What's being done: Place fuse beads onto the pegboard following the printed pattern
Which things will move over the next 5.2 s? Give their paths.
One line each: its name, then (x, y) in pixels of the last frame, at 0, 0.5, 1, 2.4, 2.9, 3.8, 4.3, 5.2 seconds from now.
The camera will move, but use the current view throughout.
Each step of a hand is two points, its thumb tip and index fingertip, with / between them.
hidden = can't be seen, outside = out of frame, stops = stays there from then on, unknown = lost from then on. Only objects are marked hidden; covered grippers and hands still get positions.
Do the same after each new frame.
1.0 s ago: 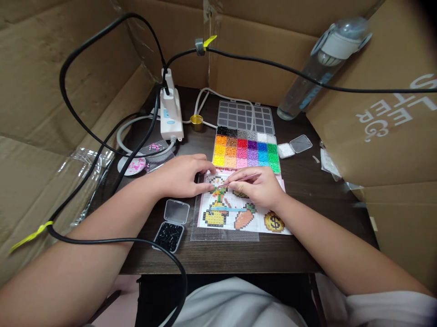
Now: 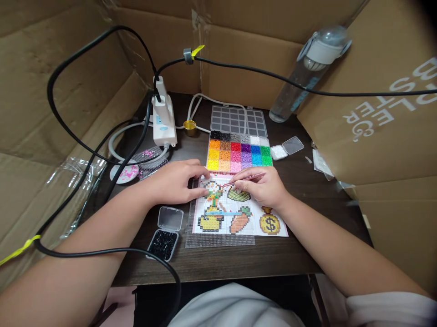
pink tweezers: (244, 179) (244, 178) (261, 163) (253, 167) (234, 182) (233, 183) (277, 155) (275, 155)
right hand: (232, 184)/(230, 183) (232, 184)/(231, 182) (252, 164)/(250, 165) (243, 168)/(243, 168) (220, 189)/(218, 188) (219, 191)/(217, 191) (264, 154)/(261, 156) (263, 152)/(261, 156)

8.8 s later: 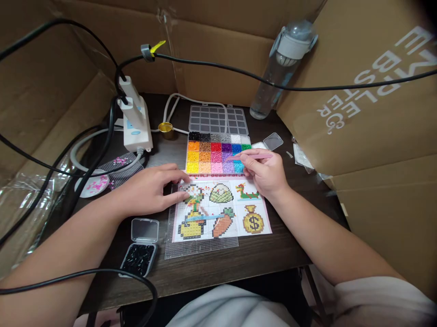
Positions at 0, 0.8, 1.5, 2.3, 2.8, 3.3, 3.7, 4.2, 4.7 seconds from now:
pink tweezers: (251, 156) (252, 161) (253, 168) stops
right hand: (239, 154)/(238, 157) (241, 163)/(247, 159) (242, 177)/(249, 172) (243, 175)/(250, 172) (243, 175)/(249, 171) (241, 177)/(249, 173) (241, 177)/(248, 173) (240, 178)/(247, 174) (243, 171)/(246, 168)

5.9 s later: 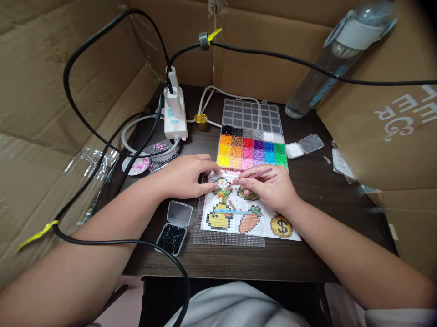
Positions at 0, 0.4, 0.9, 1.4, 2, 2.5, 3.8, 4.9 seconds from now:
right hand: (234, 183)/(238, 179) (231, 185)/(234, 183) (231, 185)/(231, 185) (230, 186)/(229, 185) (237, 174)/(237, 172) (232, 176)/(230, 175) (234, 179)/(232, 177) (230, 183)/(228, 181)

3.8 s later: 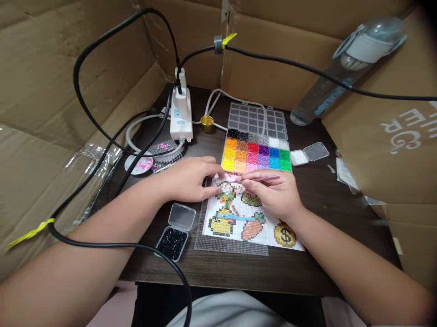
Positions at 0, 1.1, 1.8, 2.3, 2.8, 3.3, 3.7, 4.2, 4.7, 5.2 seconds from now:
pink tweezers: (255, 180) (251, 184) (251, 178) (250, 177) (251, 178) (248, 186) (246, 186) (257, 178) stops
right hand: (240, 184)/(238, 182) (235, 187)/(234, 185) (235, 180)/(234, 179) (236, 179)/(235, 178) (237, 179)/(236, 178) (232, 192)/(229, 189) (232, 193)/(228, 192) (240, 181)/(239, 179) (243, 178)/(243, 177) (241, 178)/(241, 179)

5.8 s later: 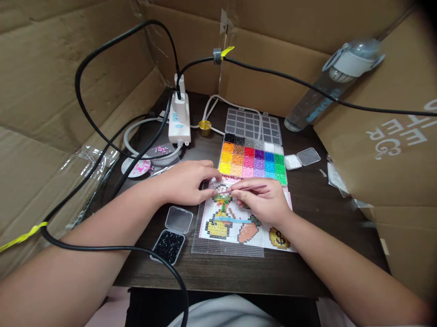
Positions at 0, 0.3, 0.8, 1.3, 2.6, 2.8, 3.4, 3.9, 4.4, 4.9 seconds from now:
pink tweezers: (246, 189) (242, 191) (242, 191) (249, 187) (283, 167) (284, 166) (296, 160) (293, 161) (271, 175) (258, 182)
right hand: (230, 192)/(227, 192) (228, 196)/(224, 196) (228, 196)/(224, 196) (234, 190)/(232, 188) (274, 162)/(267, 167) (274, 162)/(267, 167) (291, 152)/(282, 161) (288, 154)/(280, 162) (257, 175)/(255, 176) (247, 182)/(247, 185)

